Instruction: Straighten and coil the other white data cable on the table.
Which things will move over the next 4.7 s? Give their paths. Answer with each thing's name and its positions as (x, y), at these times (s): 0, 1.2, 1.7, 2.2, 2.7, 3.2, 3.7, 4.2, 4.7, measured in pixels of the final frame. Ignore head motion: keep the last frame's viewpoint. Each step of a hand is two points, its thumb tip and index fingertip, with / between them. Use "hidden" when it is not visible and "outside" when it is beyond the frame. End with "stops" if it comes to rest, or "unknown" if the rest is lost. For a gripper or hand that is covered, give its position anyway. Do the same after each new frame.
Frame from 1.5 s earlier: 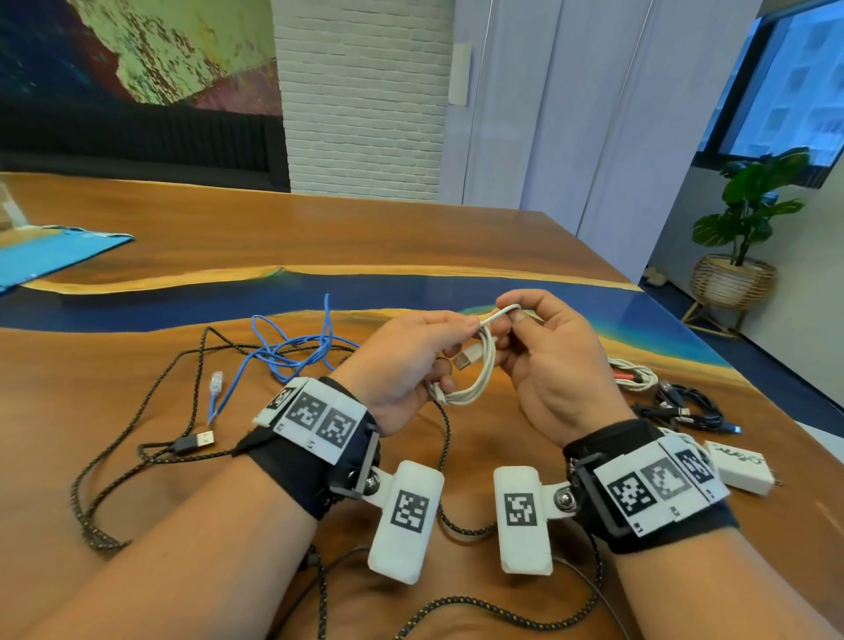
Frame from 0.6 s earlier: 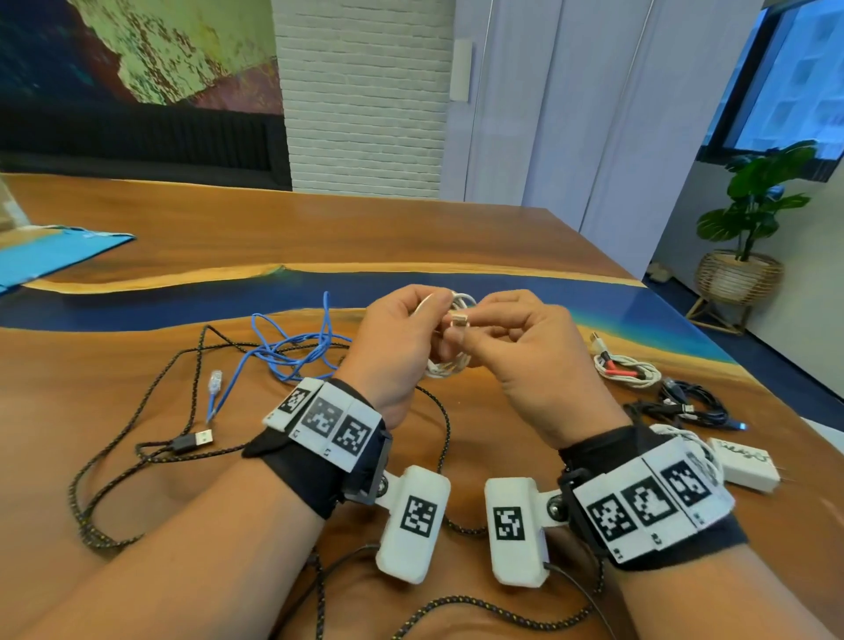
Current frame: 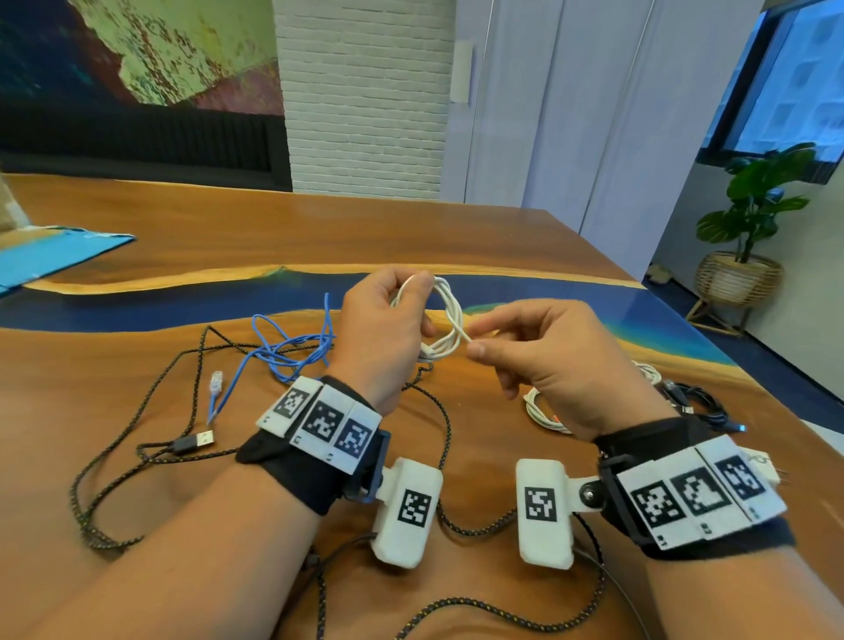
white USB data cable: (442, 318) (424, 309) (434, 316) (442, 313) (442, 315) (430, 312) (452, 320) (564, 324) (610, 382)
left hand: (422, 269)/(437, 282) (403, 267)/(420, 284) (413, 269)/(428, 287) (419, 268)/(434, 285) (435, 267)/(451, 278) (421, 266)/(433, 278) (442, 276)/(456, 295) (424, 270)/(443, 289) (422, 277)/(438, 297)
right hand: (469, 351)/(467, 335) (497, 293)/(503, 293) (467, 350)/(459, 350) (471, 326)/(454, 327) (470, 323)/(467, 315) (439, 333)/(431, 330) (472, 329)/(459, 323) (588, 324)/(577, 321) (633, 382)/(633, 387)

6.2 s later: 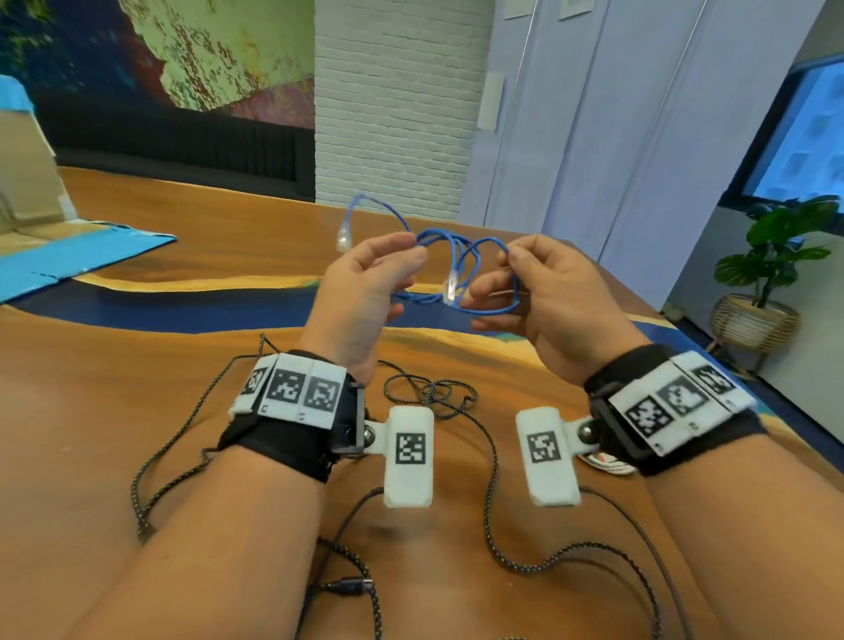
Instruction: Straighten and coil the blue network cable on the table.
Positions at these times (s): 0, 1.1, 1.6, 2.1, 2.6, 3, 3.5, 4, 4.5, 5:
blue network cable: (446, 264) (542, 385) (511, 408) (511, 416) (513, 374) (490, 338) (524, 372) (518, 390) (504, 381) (525, 406)
left hand: (423, 250)/(419, 239) (488, 350)/(497, 339) (515, 362)/(519, 351) (515, 380)/(522, 368) (457, 322)/(478, 316) (409, 294)/(428, 276) (482, 325)/(505, 315) (500, 325)/(513, 324) (489, 311)/(487, 309) (523, 343)/(517, 342)
right hand: (515, 247)/(500, 260) (603, 362)/(608, 379) (543, 379)/(536, 374) (537, 374)/(525, 381) (574, 351)/(593, 394) (606, 345)/(607, 373) (566, 353)/(552, 339) (539, 371)/(532, 373) (577, 336)/(548, 340) (562, 347)/(548, 337)

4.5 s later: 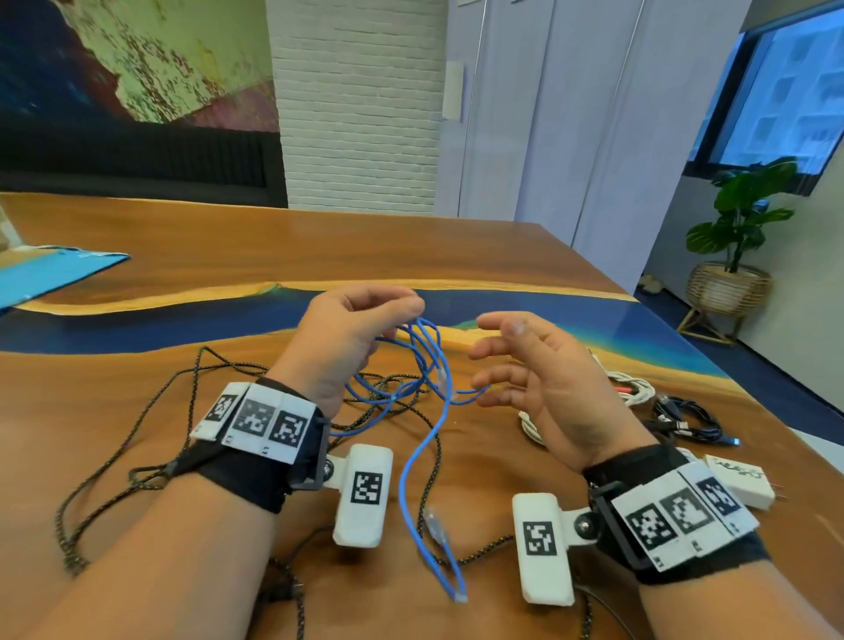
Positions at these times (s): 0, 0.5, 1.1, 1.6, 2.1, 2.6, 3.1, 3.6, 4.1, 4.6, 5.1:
blue network cable: (419, 372) (438, 395) (408, 358) (413, 359) (410, 374) (413, 361) (415, 371) (426, 357) (428, 346) (437, 346) (398, 338)
left hand: (416, 303)/(415, 301) (449, 331)/(447, 331) (393, 272)/(403, 300) (380, 281)/(398, 302) (384, 285)/(402, 302) (374, 284)/(394, 302) (392, 289)/(410, 305) (402, 304)/(401, 320) (387, 301)/(395, 322) (396, 304)/(399, 302) (341, 273)/(353, 284)
right hand: (494, 320)/(477, 327) (482, 332)/(476, 323) (499, 341)/(489, 350) (537, 365)/(511, 335) (458, 369)/(469, 402) (527, 318)/(530, 297) (446, 403)/(431, 399) (589, 281)/(582, 285) (535, 323)/(535, 280) (533, 304)/(511, 324) (526, 325)/(517, 350)

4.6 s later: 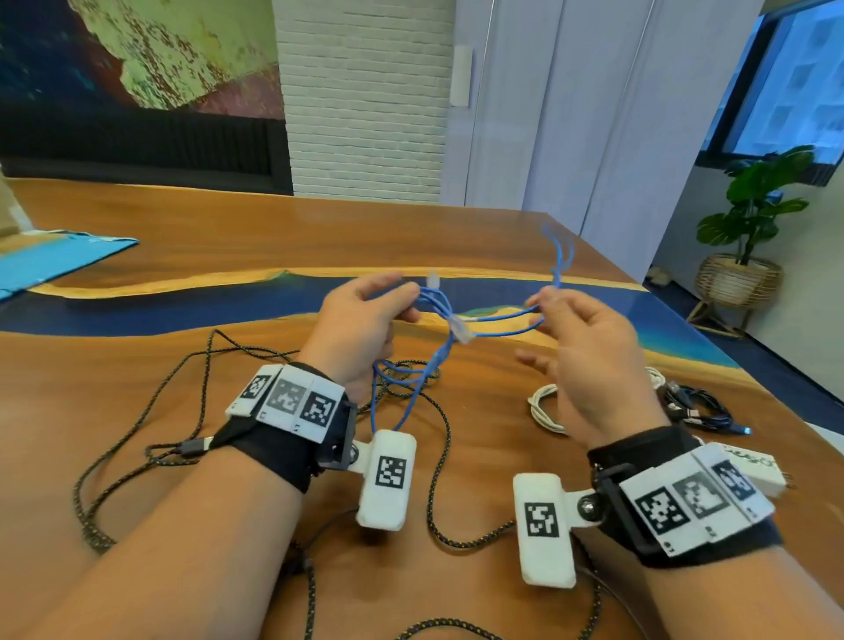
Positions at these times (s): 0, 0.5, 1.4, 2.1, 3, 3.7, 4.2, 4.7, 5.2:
blue network cable: (448, 330) (409, 322) (450, 343) (473, 353) (504, 328) (512, 309) (515, 316) (498, 357) (530, 331)
left hand: (407, 288)/(409, 286) (352, 256)/(365, 267) (431, 292)/(441, 306) (474, 342)/(470, 336) (334, 226)/(338, 250) (446, 307)/(447, 340) (421, 274)/(437, 305) (456, 326)/(468, 347) (459, 343)/(459, 364)
right hand: (546, 289)/(523, 308) (538, 310)/(529, 335) (475, 333)/(451, 318) (506, 323)/(482, 319) (552, 330)/(545, 323) (554, 302)/(562, 303) (560, 327)/(561, 322) (518, 322)/(499, 323) (585, 314)/(568, 300)

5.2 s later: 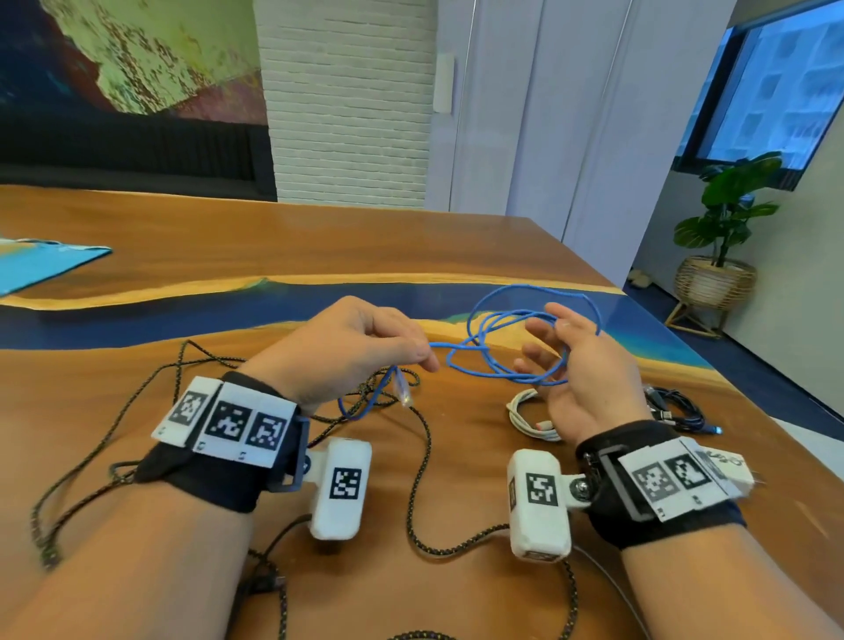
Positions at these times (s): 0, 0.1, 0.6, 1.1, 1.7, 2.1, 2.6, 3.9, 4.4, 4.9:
blue network cable: (504, 338) (492, 344) (458, 345) (516, 362) (479, 326) (456, 343) (529, 316) (452, 363) (452, 374) (459, 375)
left hand: (432, 352)/(432, 373) (433, 356)/(437, 375) (388, 293)/(396, 312) (373, 288)/(376, 307) (400, 336)/(419, 305) (476, 367)/(494, 357) (385, 321)/(372, 355) (434, 334)/(421, 332) (421, 321)/(439, 333) (437, 353)/(447, 346)
right hand: (559, 321)/(542, 307) (538, 317)/(519, 301) (506, 317)/(483, 299) (552, 310)/(544, 305) (539, 292)/(522, 266) (508, 301)/(483, 280) (593, 280)/(578, 263) (510, 325)/(467, 301) (476, 356)/(470, 327) (481, 338)/(483, 327)

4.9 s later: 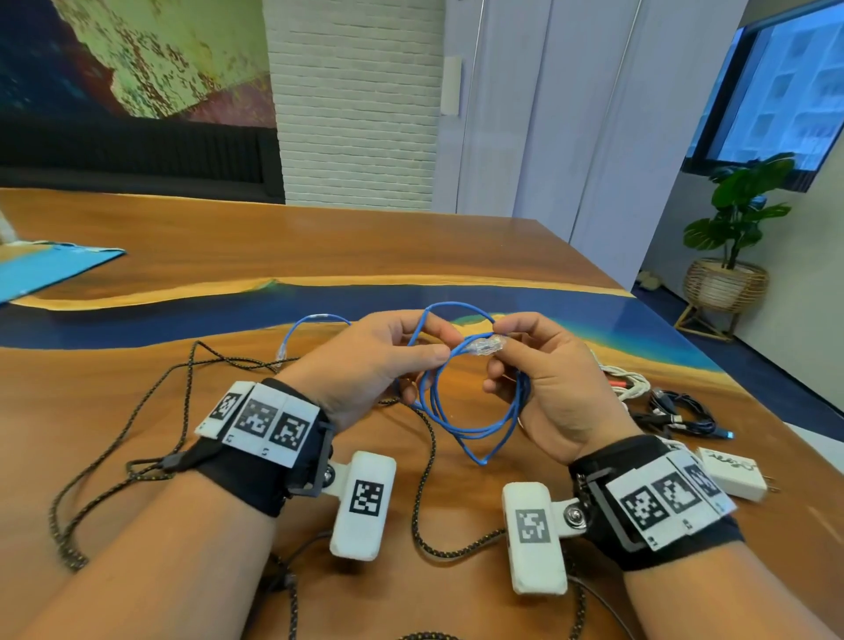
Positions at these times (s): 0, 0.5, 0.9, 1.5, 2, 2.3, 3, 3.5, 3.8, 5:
blue network cable: (468, 376) (476, 369) (480, 371) (452, 364) (435, 332) (426, 363) (429, 360) (426, 308) (436, 352) (423, 317)
left hand: (446, 355)/(457, 347) (446, 357)/(454, 319) (447, 376)/(456, 338) (441, 345)/(429, 356) (397, 312)/(387, 327) (423, 317)/(418, 350) (422, 299)/(439, 335) (342, 269)/(362, 285) (405, 291)/(422, 314) (346, 266)/(365, 283)
right hand: (491, 339)/(492, 328) (502, 328)/(497, 308) (504, 326)/(492, 312) (471, 354)/(451, 345) (572, 321)/(570, 314) (523, 303)/(501, 307) (503, 338)/(493, 337) (523, 326)/(512, 338) (478, 341)/(482, 340) (546, 357)/(541, 307)

